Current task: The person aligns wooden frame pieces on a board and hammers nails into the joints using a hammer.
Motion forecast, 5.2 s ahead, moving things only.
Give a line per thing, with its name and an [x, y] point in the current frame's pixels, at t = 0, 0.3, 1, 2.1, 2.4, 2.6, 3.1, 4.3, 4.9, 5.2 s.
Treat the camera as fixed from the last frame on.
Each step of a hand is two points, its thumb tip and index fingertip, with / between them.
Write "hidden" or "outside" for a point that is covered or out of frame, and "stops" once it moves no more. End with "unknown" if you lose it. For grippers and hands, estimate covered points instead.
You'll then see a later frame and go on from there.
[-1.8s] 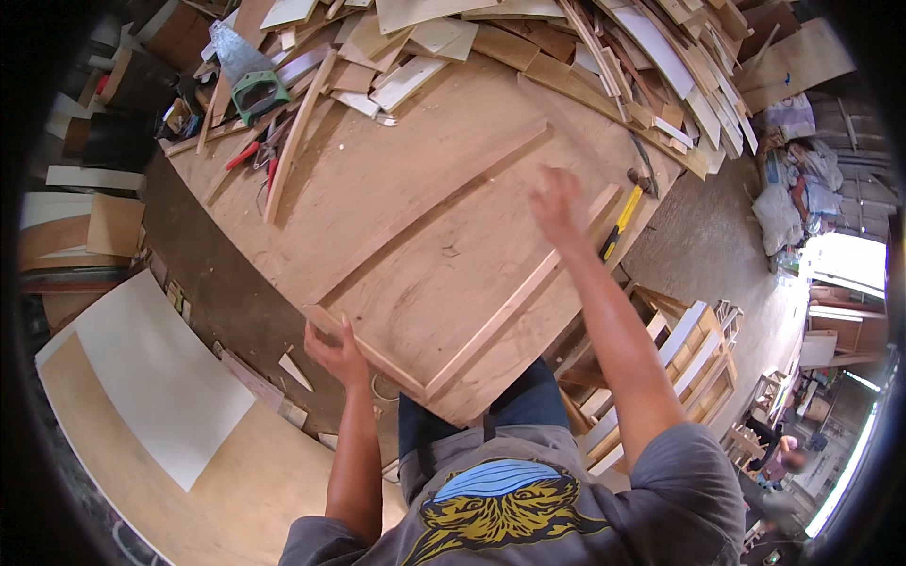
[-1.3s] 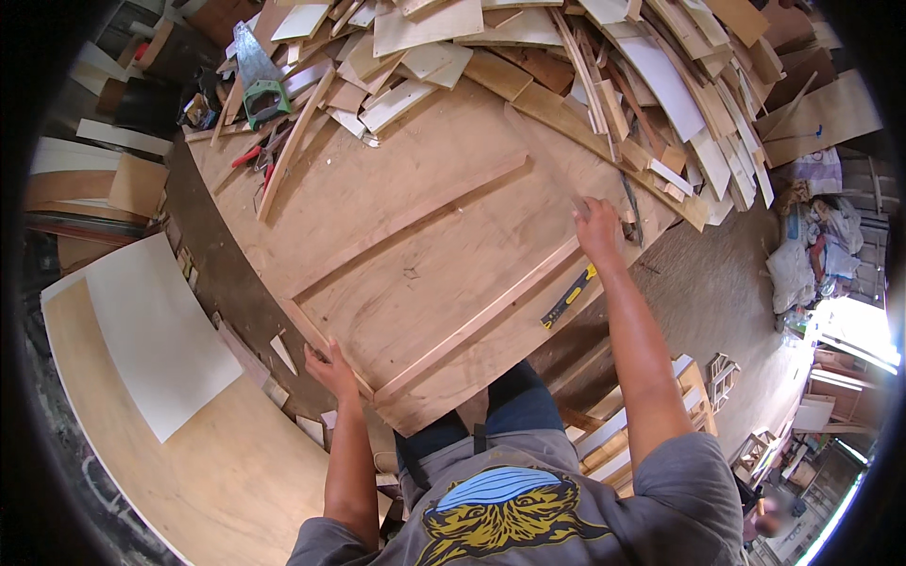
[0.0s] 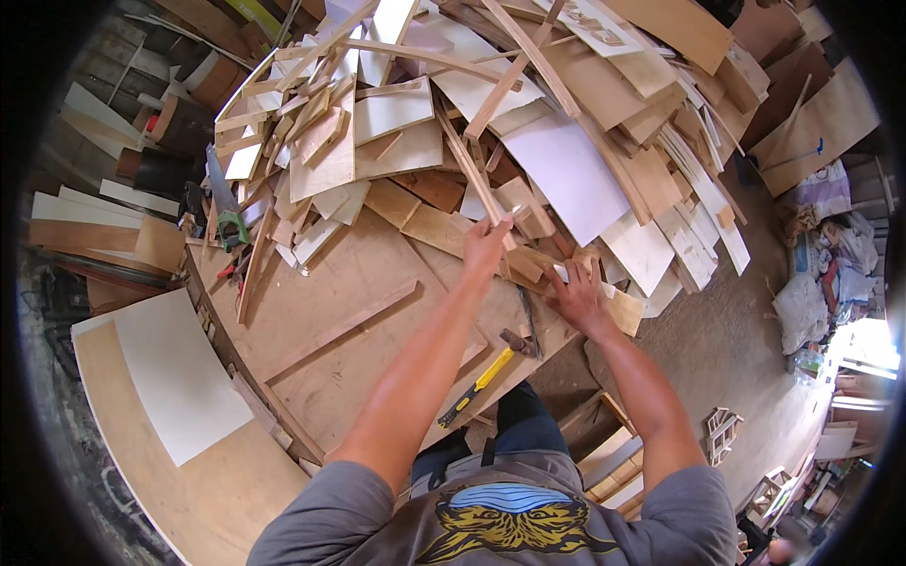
long tan wooden plank: [524, 265] [546, 261] [623, 290] [648, 242] [639, 215] [618, 188] [618, 208] hidden hidden hidden
short tan wooden board: [392, 202] [392, 202] [392, 202] [392, 202] [392, 202] [392, 202] [392, 202] [398, 194] [455, 164] [515, 162]
left hand: [508, 217]/[507, 223] [512, 215]/[493, 215] [519, 219]/[494, 215] [577, 207]/[559, 209] [588, 170]/[575, 172] [565, 174]/[554, 176] [412, 275]/[397, 261] [407, 292]/[398, 281] [398, 283]/[390, 272] [390, 272]/[381, 261]
right hand: [547, 300]/[547, 263] [566, 301]/[564, 262] [634, 330]/[634, 292] [647, 289]/[653, 257] [617, 241]/[625, 208] [596, 211]/[603, 178] [458, 256]/[459, 243] [412, 224]/[413, 218] [479, 194]/[463, 178] [504, 208]/[500, 188]

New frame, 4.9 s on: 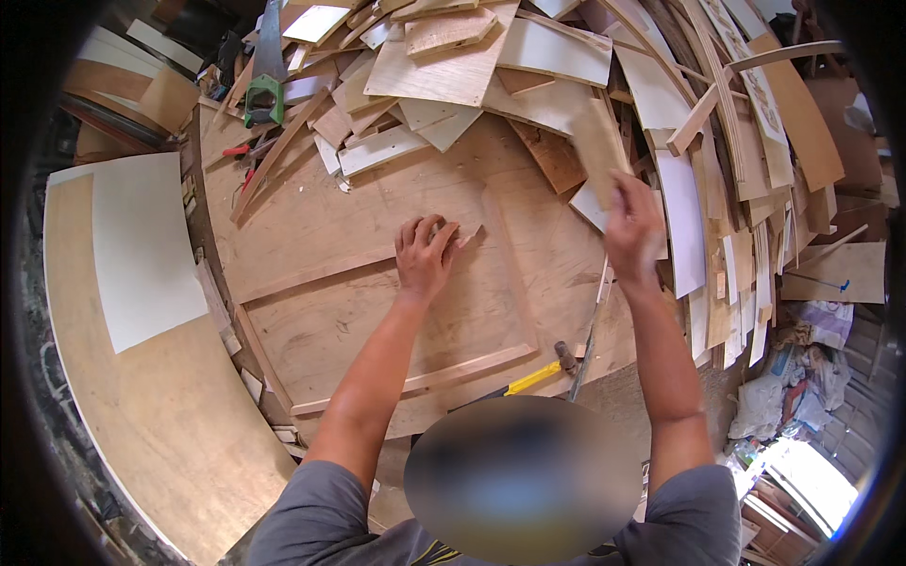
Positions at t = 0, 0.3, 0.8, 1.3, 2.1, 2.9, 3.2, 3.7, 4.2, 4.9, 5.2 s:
long wooden frame strip: [357, 258] [353, 249] [357, 233] [360, 230] [363, 231] [361, 235] [360, 235] [357, 241] [352, 246] [335, 252] [336, 259]
short wooden frame strip: [512, 269] [512, 269] [513, 273] [513, 271] [511, 272] [511, 277] [510, 279] [506, 282] [500, 289] [496, 288] [491, 292]
short tan wooden board: [600, 149] [658, 183] [650, 188] stops
left hand: [458, 243]/[455, 227] [454, 226]/[449, 210] [454, 203]/[449, 191] [459, 199]/[455, 187] [471, 201]/[466, 187] [477, 203]/[466, 188] [474, 205]/[464, 189] [477, 206]/[458, 191] [482, 209]/[460, 195] [475, 208]/[451, 194] [468, 216]/[446, 202]
right hand: [618, 198]/[613, 173] [631, 224]/[641, 204] [503, 239]/[511, 224] [499, 239]/[505, 223] [497, 239]/[501, 222] [495, 235]/[500, 228] [491, 237]/[495, 229] [490, 239]/[492, 230] [494, 238]/[495, 235] [488, 238]/[491, 227] [483, 248]/[484, 236]

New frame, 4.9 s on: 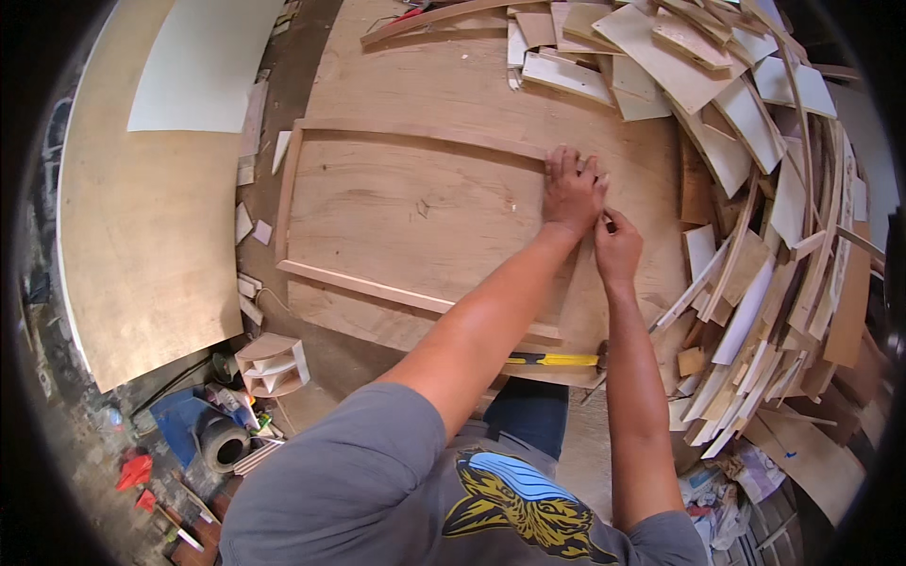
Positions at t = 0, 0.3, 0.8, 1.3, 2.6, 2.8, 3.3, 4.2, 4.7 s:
long wooden frame strip: [453, 136] [451, 142] [443, 136] [417, 136] [422, 141] [445, 144] [454, 146] stops
small metal nail: hidden hidden hidden hidden [448, 164] [574, 124] [591, 172] [601, 189] [601, 183]
left hand: [605, 184]/[593, 159] [597, 186]/[585, 162] [592, 187]/[584, 160] [600, 194]/[587, 160] [591, 200]/[582, 171] [590, 190]/[577, 169] [587, 197]/[578, 174] stops
right hand: [602, 216]/[606, 208] [592, 221]/[596, 211] [582, 170]/[582, 156] [438, 201]/[432, 195] [456, 163]/[452, 158] [573, 127]/[576, 126] [595, 167]/[596, 163] [610, 187]/[607, 187] [609, 176]/[608, 175]

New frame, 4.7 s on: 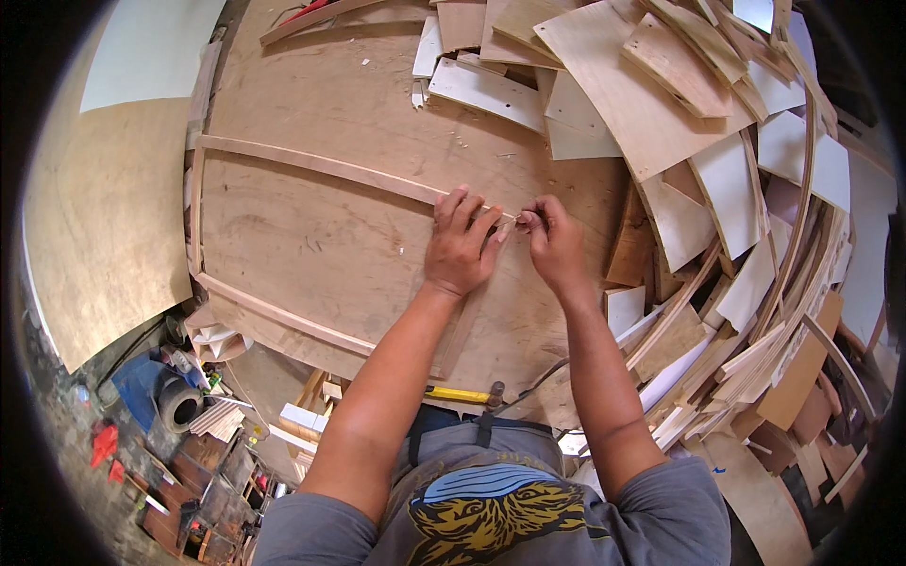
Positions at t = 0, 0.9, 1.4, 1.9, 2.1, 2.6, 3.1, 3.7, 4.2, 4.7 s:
hammer with yellow and black handle: [446, 393] [446, 393] [446, 393] [446, 393] [446, 393] [446, 393] [446, 393] [450, 392] [514, 407] [548, 335]
small metal nail: [518, 221] [509, 206] [506, 206] [506, 208] [508, 206] [511, 206] hidden hidden hidden hidden
left hand: [499, 236]/[498, 208] [499, 235]/[498, 209] [498, 235]/[496, 210] [498, 235]/[497, 209] [500, 235]/[499, 208] [501, 231]/[500, 207] [498, 214]/[495, 196] [500, 209]/[498, 192] [498, 206]/[496, 190] [499, 222]/[499, 203]
right hand: [531, 213]/[530, 211] [513, 205]/[515, 201] [514, 208]/[514, 204] [516, 207]/[511, 203] [517, 207]/[512, 203] [524, 209]/[523, 198] [529, 321]/[534, 310] [474, 391]/[475, 384] [502, 389]/[508, 377] [539, 313]/[540, 301]

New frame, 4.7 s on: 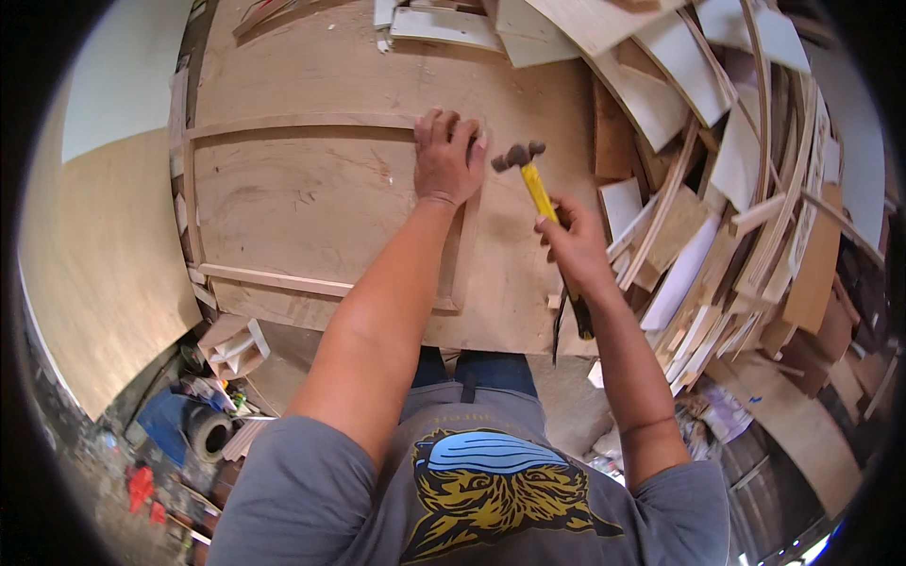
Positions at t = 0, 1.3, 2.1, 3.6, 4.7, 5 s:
hammer with yellow and black handle: [549, 224] [561, 100] [559, 116] [515, 161] [537, 142] [561, 142]
short wooden frame strip: [471, 224] [474, 225] [472, 224] [474, 223] [487, 235] [489, 231]
left hand: [480, 143]/[476, 124] [485, 154]/[480, 132] [484, 154]/[478, 128] [460, 145]/[457, 120] [469, 150]/[451, 120] [469, 151]/[451, 120]
right hand: [538, 217]/[537, 209] [551, 108]/[538, 90] [549, 119]/[540, 103] [490, 154]/[504, 163] [518, 131]/[527, 135] [546, 125]/[548, 115]

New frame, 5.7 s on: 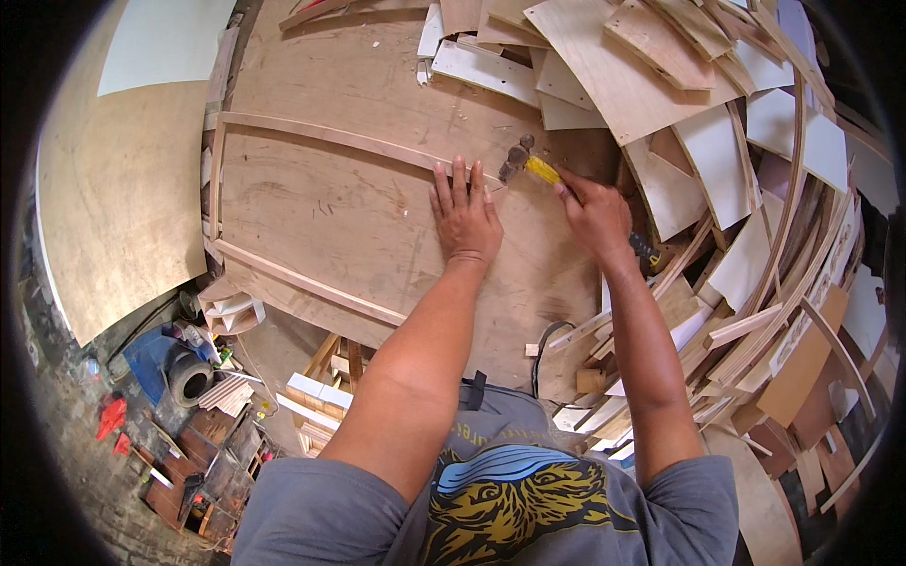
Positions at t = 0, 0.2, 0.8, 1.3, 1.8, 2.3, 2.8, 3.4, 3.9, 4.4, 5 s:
hammer with yellow and black handle: [578, 198] [579, 199] [576, 195] [576, 195] [576, 193] [560, 221] [564, 237] stops
short wooden frame strip: hidden hidden hidden [487, 276] [488, 274] [489, 269] [485, 264] [471, 257] [461, 257] [477, 264] hidden
right hand: [559, 186]/[563, 169] [563, 186]/[566, 169] [557, 184]/[559, 172] [558, 185]/[561, 173] [558, 186]/[562, 176] [552, 217]/[569, 202] [504, 176]/[524, 179] [505, 174]/[533, 176] [454, 208]/[460, 211] [328, 213]/[332, 210] [363, 229]/[365, 219]

